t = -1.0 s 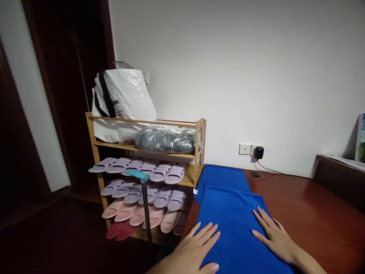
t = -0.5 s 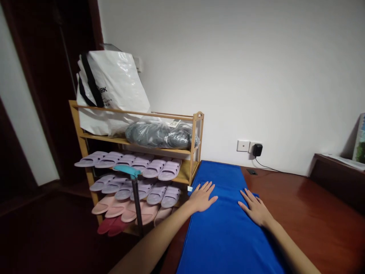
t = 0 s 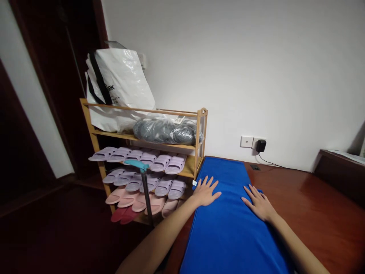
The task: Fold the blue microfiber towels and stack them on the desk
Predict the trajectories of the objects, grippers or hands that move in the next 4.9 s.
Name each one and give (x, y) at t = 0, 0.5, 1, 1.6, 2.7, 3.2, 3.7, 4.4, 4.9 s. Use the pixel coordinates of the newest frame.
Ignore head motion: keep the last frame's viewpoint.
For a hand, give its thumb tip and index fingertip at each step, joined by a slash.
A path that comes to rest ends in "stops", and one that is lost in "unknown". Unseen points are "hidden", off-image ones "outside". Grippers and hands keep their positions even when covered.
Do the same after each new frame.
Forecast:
blue microfiber towel: (231, 232) (235, 254) (238, 270) outside outside outside hidden (232, 214) (228, 213)
blue microfiber towel: (226, 172) (228, 182) (233, 197) (235, 216) outside outside hidden hidden hidden
left hand: (222, 192)/(219, 181) (223, 207)/(220, 191) (225, 233)/(221, 209) (222, 241)/(221, 221) (187, 237)/(190, 235) outside (195, 153)/(193, 150) (209, 162)/(208, 164) (222, 185)/(221, 175)

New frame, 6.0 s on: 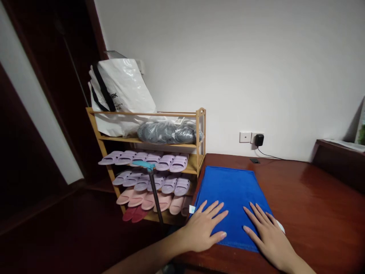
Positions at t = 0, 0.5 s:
blue microfiber towel: (231, 202) (225, 174)
left hand: (226, 238)/(230, 214) (221, 193)/(223, 182)
right hand: (246, 231)/(244, 208) (234, 189)/(234, 179)

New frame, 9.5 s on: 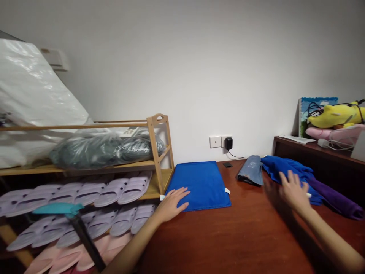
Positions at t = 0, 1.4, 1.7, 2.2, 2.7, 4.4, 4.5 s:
gray-blue embroidered towel: (252, 170) (274, 215) (263, 238) (253, 253) outside outside outside
left hand: (188, 203)/(191, 192) outside/(182, 254) outside/(183, 266) outside/(244, 256) outside outside outside
right hand: (279, 185)/(278, 173) (297, 210)/(291, 212) (238, 254)/(228, 222) (263, 250)/(260, 226) (302, 260)/(295, 246) unknown

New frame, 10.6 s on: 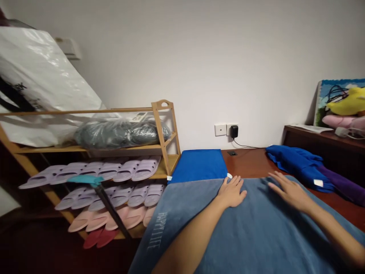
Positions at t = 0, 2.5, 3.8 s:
gray-blue embroidered towel: (245, 227) outside outside
left hand: (247, 191)/(244, 180) (134, 145)/(146, 139) (16, 193)/(20, 234)
right hand: (272, 190)/(270, 178) outside (320, 192)/(309, 189)

